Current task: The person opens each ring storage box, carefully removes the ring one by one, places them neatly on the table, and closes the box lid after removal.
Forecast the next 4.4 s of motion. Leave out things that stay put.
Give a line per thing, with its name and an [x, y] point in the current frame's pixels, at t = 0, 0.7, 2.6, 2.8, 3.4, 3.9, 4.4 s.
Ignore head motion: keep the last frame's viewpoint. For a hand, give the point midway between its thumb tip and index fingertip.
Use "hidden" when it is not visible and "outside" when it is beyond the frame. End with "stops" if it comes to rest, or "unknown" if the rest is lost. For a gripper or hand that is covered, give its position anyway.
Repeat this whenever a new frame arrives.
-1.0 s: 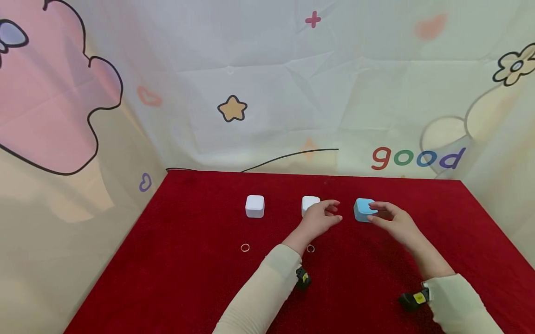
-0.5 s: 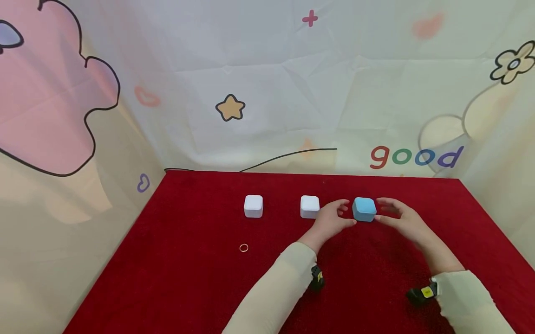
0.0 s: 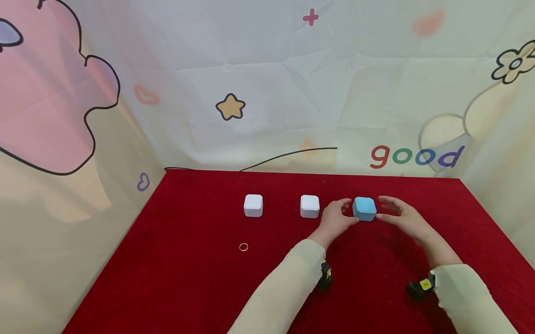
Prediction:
left hand: [352, 207] [355, 210] [353, 214] stops
right hand: [373, 203] [368, 202] [362, 202] [362, 202] stops

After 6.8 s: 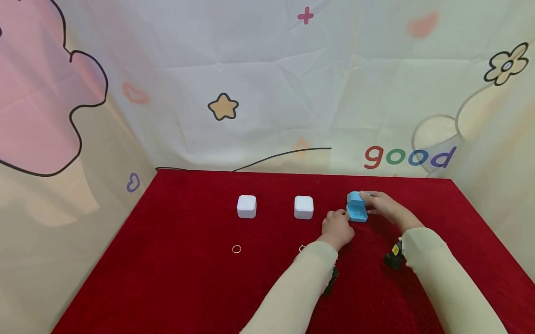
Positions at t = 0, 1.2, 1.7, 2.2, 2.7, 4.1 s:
right hand: [356, 192] [356, 189] [360, 195] [364, 203] [359, 209] [356, 211]

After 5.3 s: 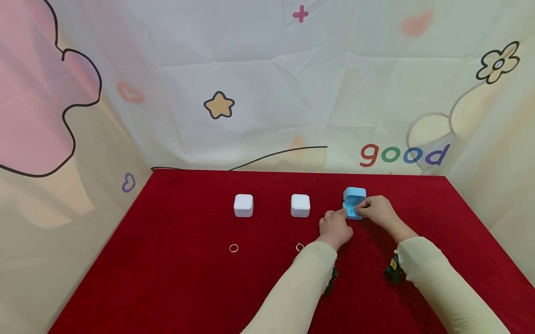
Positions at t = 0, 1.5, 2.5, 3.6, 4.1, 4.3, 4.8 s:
silver ring: [354, 211] [355, 209] [355, 209] [358, 207] [362, 211] [363, 213] [365, 217]

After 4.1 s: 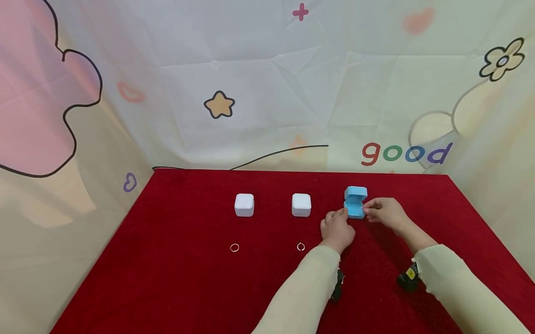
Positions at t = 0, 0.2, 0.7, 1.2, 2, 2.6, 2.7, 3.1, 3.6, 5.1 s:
silver ring: [363, 211] [364, 212] [366, 217] [368, 225] [369, 235] [368, 240] [368, 241] [367, 244] [365, 245] [368, 251]
right hand: [359, 207] [360, 208] [363, 212] [365, 221] [367, 230] [366, 235] [366, 235] [364, 238] [363, 238] [366, 244]

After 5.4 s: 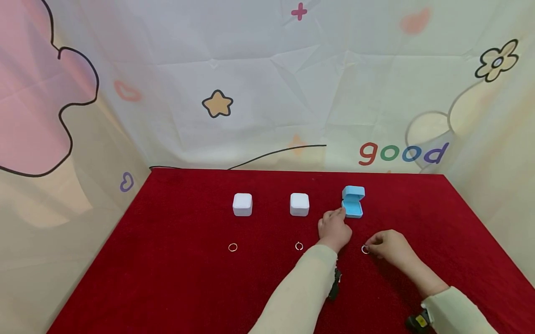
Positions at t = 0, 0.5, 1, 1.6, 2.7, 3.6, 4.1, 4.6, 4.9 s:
right hand: [363, 243] [363, 242] [367, 219] [368, 209] [363, 189] [355, 187] [353, 190] stops

